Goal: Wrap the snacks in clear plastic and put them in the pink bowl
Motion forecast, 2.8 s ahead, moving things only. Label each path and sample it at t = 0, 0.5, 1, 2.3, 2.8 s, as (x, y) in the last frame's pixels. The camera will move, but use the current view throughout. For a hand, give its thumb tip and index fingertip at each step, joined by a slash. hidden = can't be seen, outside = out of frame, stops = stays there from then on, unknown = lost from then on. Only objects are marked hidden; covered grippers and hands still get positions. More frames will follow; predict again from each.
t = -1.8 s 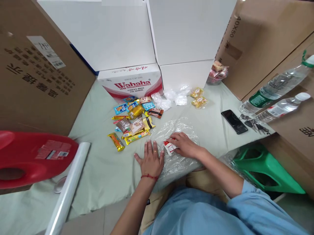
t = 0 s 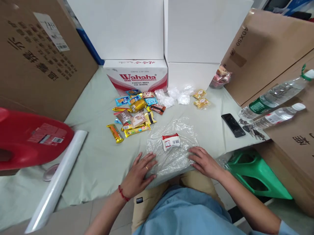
clear plastic sheet: (173, 148) (171, 135) (170, 135) (179, 139) (178, 136)
left hand: (154, 174)/(158, 163) (149, 135)/(148, 133) (167, 148)/(171, 140) (166, 143)/(167, 142) (170, 152)/(169, 138)
right hand: (192, 164)/(186, 158) (192, 132)/(187, 130) (168, 127)/(166, 119) (171, 149)/(163, 146) (186, 134)/(189, 127)

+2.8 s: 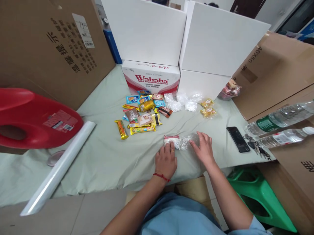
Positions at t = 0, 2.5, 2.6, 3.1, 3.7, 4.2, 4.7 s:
red and white snack packet: (172, 141) (213, 105) stops
clear plastic sheet: (181, 142) (214, 107) stops
clear plastic sheet: hidden hidden hidden hidden (189, 137) (169, 151) (162, 152)
folded clear plastic wad: (191, 106) (191, 106) (191, 106) (184, 104) (190, 137) (193, 153) (191, 104)
left hand: (171, 156)/(172, 142) (141, 160)/(143, 157) (141, 160)/(143, 157) (140, 163)/(143, 159) (165, 156)/(167, 156) (167, 152)/(165, 154) (156, 154)/(154, 154)
right hand: (190, 141)/(194, 134) (224, 96)/(221, 97) (219, 95)/(216, 95) (181, 107)/(180, 108) (195, 143)/(196, 141) (199, 153)/(198, 152) (194, 106)/(194, 108)

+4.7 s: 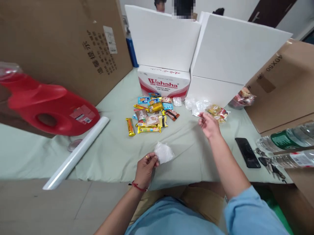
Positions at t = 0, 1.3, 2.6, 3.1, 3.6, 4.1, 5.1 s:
clear plastic sheet: (164, 153) (165, 159) (169, 160) (174, 161) (180, 157) (178, 158) (168, 155)
clear plastic sheet: hidden (189, 142) (182, 107) stops
left hand: (158, 154)/(156, 154) (161, 163)/(159, 163) (160, 150)/(156, 150) (171, 152)/(166, 145) (171, 154)/(168, 156) (165, 164)/(167, 152) (155, 148)/(159, 151)
right hand: (201, 112)/(201, 114) (188, 147)/(191, 149) (188, 159)/(185, 162) (177, 158)/(178, 160) (187, 154)/(188, 156) (187, 156)/(187, 154) (176, 164)/(176, 163)

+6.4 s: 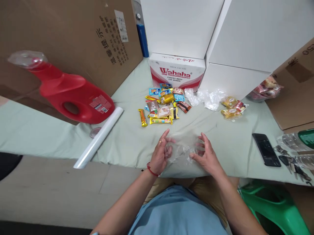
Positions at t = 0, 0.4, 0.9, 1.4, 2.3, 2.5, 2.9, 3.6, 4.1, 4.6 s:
yellow snack packet: (167, 99) (167, 99) (167, 99) (167, 99) (167, 99) (167, 99) (167, 99) (197, 115) (190, 138) (202, 135)
clear plastic sheet: (184, 147) (181, 139) (176, 138) (191, 139) (198, 149) (197, 149) (193, 151) stops
left hand: (166, 138)/(169, 130) (151, 135)/(153, 131) (159, 139)/(155, 124) (167, 129)/(165, 133) (175, 142)/(177, 131) (176, 143)/(178, 132) (179, 147)/(178, 132) stops
right hand: (192, 152)/(201, 133) (210, 133)/(214, 129) (189, 136)/(191, 133) (215, 131)/(213, 133) (214, 143)/(216, 136) (216, 144)/(218, 138) (199, 117)/(197, 118) (197, 117)/(197, 116) (197, 142)/(194, 136) (207, 140)/(206, 131)

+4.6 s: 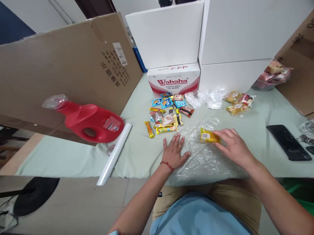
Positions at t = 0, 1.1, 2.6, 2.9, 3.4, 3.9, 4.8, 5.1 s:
yellow snack packet: (210, 136) (195, 143) (197, 144) (198, 144) (198, 144) (194, 145) (195, 142) (189, 141)
clear plastic sheet: (206, 155) (206, 155) (196, 137) (198, 137) (196, 142) (197, 145) (201, 143) (190, 141)
left hand: (189, 153)/(185, 138) (186, 150)/(183, 136) (168, 142)/(167, 138) (182, 152)/(189, 146) (193, 153)/(198, 146) (171, 138)/(173, 139) (199, 156)/(202, 145) (198, 156)/(202, 150)
right hand: (215, 142)/(212, 132) (201, 154)/(197, 140) (221, 132)/(220, 133) (210, 123)/(208, 120) (198, 136)/(194, 135) (198, 151)/(191, 149) (216, 143)/(215, 140) (196, 138)/(194, 138)

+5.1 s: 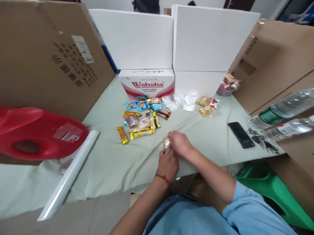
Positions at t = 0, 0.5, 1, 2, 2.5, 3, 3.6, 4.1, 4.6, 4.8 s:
yellow snack packet: (167, 144) (171, 141) (227, 117) (218, 116) stops
clear plastic sheet: (167, 144) (171, 140) (226, 117) (218, 117) stops
clear plastic sheet: (172, 105) (172, 105) (172, 105) (170, 105) (172, 137) (178, 153) (182, 158) (174, 152) (177, 155) (183, 152)
left hand: (175, 157)/(179, 151) (152, 166)/(155, 161) (149, 165)/(153, 159) (148, 165)/(152, 159) (144, 161)/(148, 158) (170, 152)/(167, 153) (169, 152)/(168, 152) (161, 151)/(158, 148) (172, 144)/(173, 142) (174, 146)/(176, 144)
right hand: (172, 139)/(171, 140) (168, 147)/(168, 142) (229, 114)/(226, 113) (175, 105)/(174, 102) (185, 134)/(183, 135) (194, 159)/(190, 160) (188, 149)/(187, 151) (189, 148)/(187, 147) (189, 150)/(186, 151) (190, 144)/(188, 141)

